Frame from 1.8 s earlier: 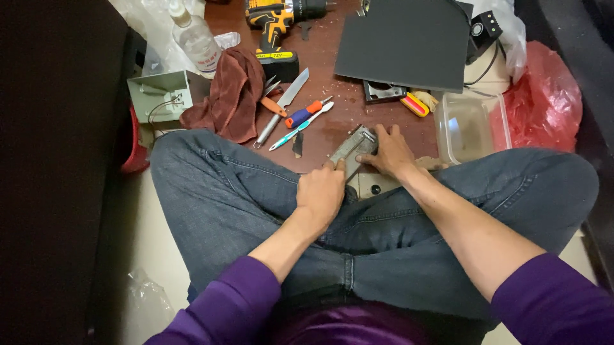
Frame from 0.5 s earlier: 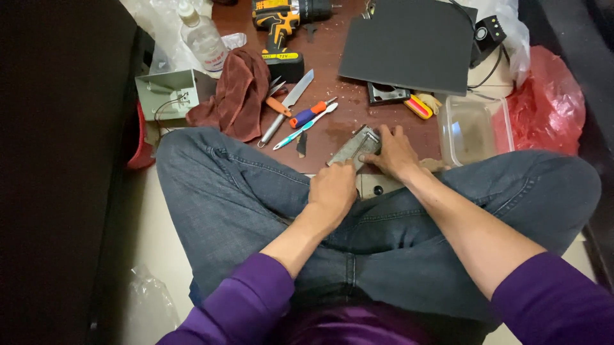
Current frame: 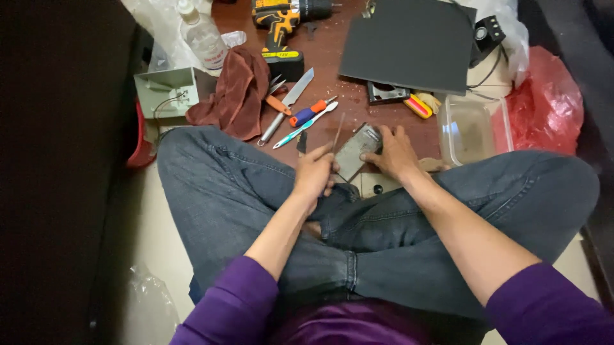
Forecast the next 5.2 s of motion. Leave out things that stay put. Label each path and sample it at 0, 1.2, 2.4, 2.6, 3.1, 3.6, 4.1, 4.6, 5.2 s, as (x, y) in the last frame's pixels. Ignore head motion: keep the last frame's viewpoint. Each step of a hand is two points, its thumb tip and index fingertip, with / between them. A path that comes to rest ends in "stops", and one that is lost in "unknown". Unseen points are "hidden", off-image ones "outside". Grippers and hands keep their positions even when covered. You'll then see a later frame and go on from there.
steel knife: (287, 105) (287, 105) (338, 155) stops
long blue-handled screwdriver: (335, 144) (313, 128) (308, 123) stops
left hand: (329, 155)/(330, 146) (315, 144)/(316, 133) (337, 162)/(330, 163) (333, 166)/(329, 159) (331, 162)/(326, 159) (332, 167)/(321, 172) (337, 167)/(336, 156) (333, 168)/(334, 154) (333, 172)/(330, 157)
right hand: (362, 158)/(379, 130) (371, 149)/(386, 123) (351, 155)/(376, 124) (353, 155)/(377, 123) (354, 156)/(378, 124) stops

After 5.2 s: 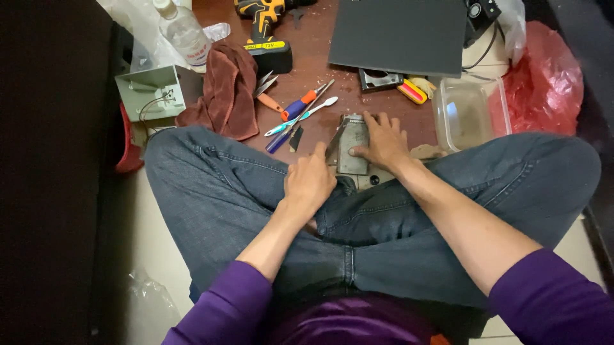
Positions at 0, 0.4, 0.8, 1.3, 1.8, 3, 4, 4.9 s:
steel knife: (327, 152) (318, 147) (323, 155) (317, 151) (315, 155) (319, 159) (317, 159) (330, 168)
left hand: (326, 169)/(323, 153) (308, 152)/(312, 145) (316, 155)/(315, 153) (309, 154)/(313, 145) (315, 146)/(317, 146) (314, 162)/(316, 162) (313, 164)/(319, 156) (325, 170)/(328, 165)
right hand: (353, 151)/(367, 114) (353, 154)/(365, 115) (353, 155)/(366, 117) (354, 154)/(365, 117) (354, 154)/(365, 116) (358, 144)/(371, 131) (357, 142)/(371, 134) (358, 146)/(370, 140)

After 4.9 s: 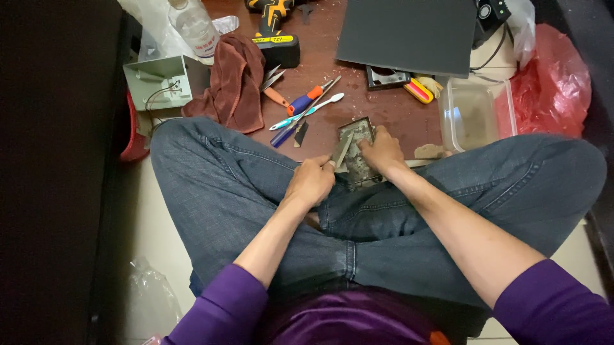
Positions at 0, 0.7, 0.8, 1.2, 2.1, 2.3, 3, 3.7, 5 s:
steel knife: (335, 164) (338, 167) (340, 167) (345, 170) (350, 166) (345, 171) (348, 169) (354, 170) (353, 164)
left hand: (330, 166)/(332, 161) (335, 167)/(334, 163) (335, 167)/(336, 164) (339, 166)/(339, 162) (345, 165)/(345, 162) (340, 163)/(349, 164) (343, 159)/(351, 158) (349, 158)/(358, 156) (352, 164)/(354, 158)

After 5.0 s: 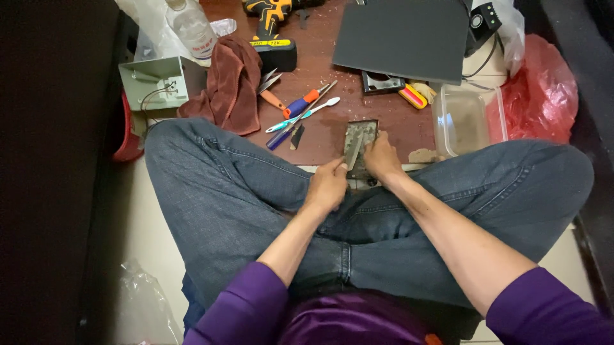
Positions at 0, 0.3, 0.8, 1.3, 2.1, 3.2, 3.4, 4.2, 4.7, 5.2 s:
grey rectangular phone casing: (361, 149) (362, 149) (360, 149) (361, 150) (362, 149) (373, 143) (373, 145) (368, 150) stops
steel knife: (348, 167) (347, 169) (347, 164) (345, 160) (343, 159) (344, 132) stops
orange-handled scissors: (270, 91) (270, 91) (270, 91) (270, 91) (270, 91) (270, 91) (270, 91) (285, 111) (268, 146) (268, 146)
yellow and black cordless drill: (270, 25) (270, 25) (270, 25) (270, 25) (270, 25) (270, 25) (270, 25) (270, 25) (270, 25) (284, 28)
left hand: (348, 167)/(349, 161) (343, 160)/(345, 157) (344, 162)/(342, 158) (345, 163)/(342, 152) (345, 166)/(343, 152) (264, 102)/(260, 96) (263, 102)/(254, 92) (267, 107)/(262, 108) (261, 91)/(262, 84) (267, 120)/(272, 100)
right hand: (369, 144)/(375, 142) (369, 144)/(379, 140) (363, 145)/(373, 143) (365, 144)/(375, 145) (367, 145)/(378, 141) (365, 123)/(385, 130) (365, 124)/(382, 133) (360, 125)/(378, 136) (361, 124)/(380, 132) (360, 122)/(375, 136)

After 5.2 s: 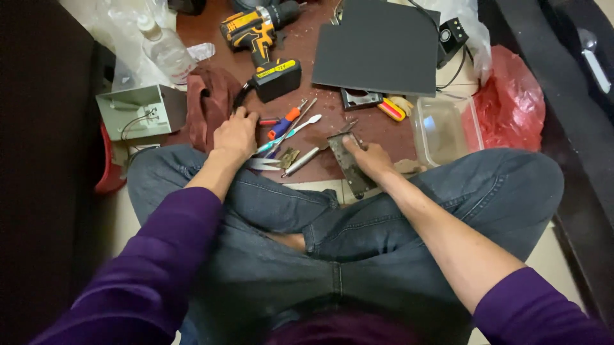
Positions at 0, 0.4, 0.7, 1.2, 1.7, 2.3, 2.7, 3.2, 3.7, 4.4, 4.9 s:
grey rectangular phone casing: (352, 165) (345, 167) (361, 153) (347, 162) (341, 165) (363, 180) (361, 184) (362, 184) (362, 183) (358, 178) (355, 183)
red and black pliers: (249, 107) (245, 78) (296, 142) (289, 160) (293, 165) (297, 153) (297, 158) (299, 161) (298, 163) (292, 156) (293, 160)
reddish-brown cloth: (210, 105) (212, 118) stops
left hand: (251, 140)/(255, 120) (248, 117)/(252, 110) (286, 159)/(304, 156) (294, 153)/(291, 159) (307, 168)/(303, 162) (291, 152)/(292, 148) (295, 151)/(294, 155) (300, 156)/(295, 156) (297, 163)/(293, 156) (291, 151)/(289, 150) (294, 154)/(290, 156)
right hand: (341, 138)/(358, 149) (344, 149)/(353, 152) (361, 135)/(351, 156) (343, 150)/(338, 162) (332, 152)/(325, 164) (348, 167)/(359, 157) (349, 173)/(360, 166) (351, 173)/(355, 165) (353, 176)/(354, 165) (353, 166)/(357, 156) (350, 173)/(357, 164)

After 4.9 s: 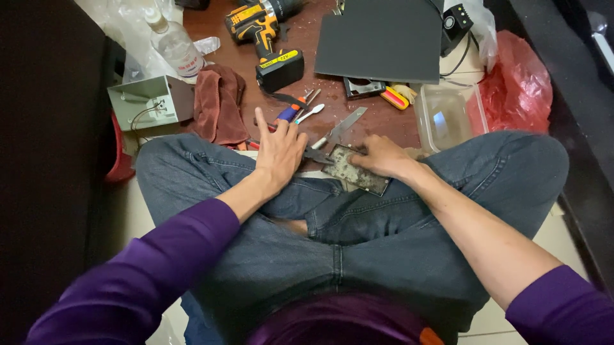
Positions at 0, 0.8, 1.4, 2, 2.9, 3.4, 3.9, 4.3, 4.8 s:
grey rectangular phone casing: (358, 170) (359, 153) (342, 143) (340, 148) (294, 125) (295, 127) (342, 138) (372, 143) (342, 133)
steel knife: (330, 135) (330, 135) (330, 135) (330, 135) (330, 135) (330, 135) (330, 135) (327, 134) (302, 126)
red and black pliers: (296, 148) (279, 131) (263, 121) stops
left hand: (297, 142)/(292, 145) (286, 134)/(283, 128) (297, 123)/(281, 117) (323, 154)/(319, 151) (293, 135)/(294, 145) (296, 138)/(307, 139) (337, 145)/(347, 161) (316, 151)/(309, 142) (298, 145)/(291, 136)
right hand: (352, 160)/(359, 152) (354, 140)/(361, 145) (345, 132)/(348, 130) (366, 108)/(348, 121) (359, 144)/(361, 136) (379, 127)/(381, 127) (349, 124)/(354, 131) (379, 135)/(387, 134) (378, 123)/(373, 110)

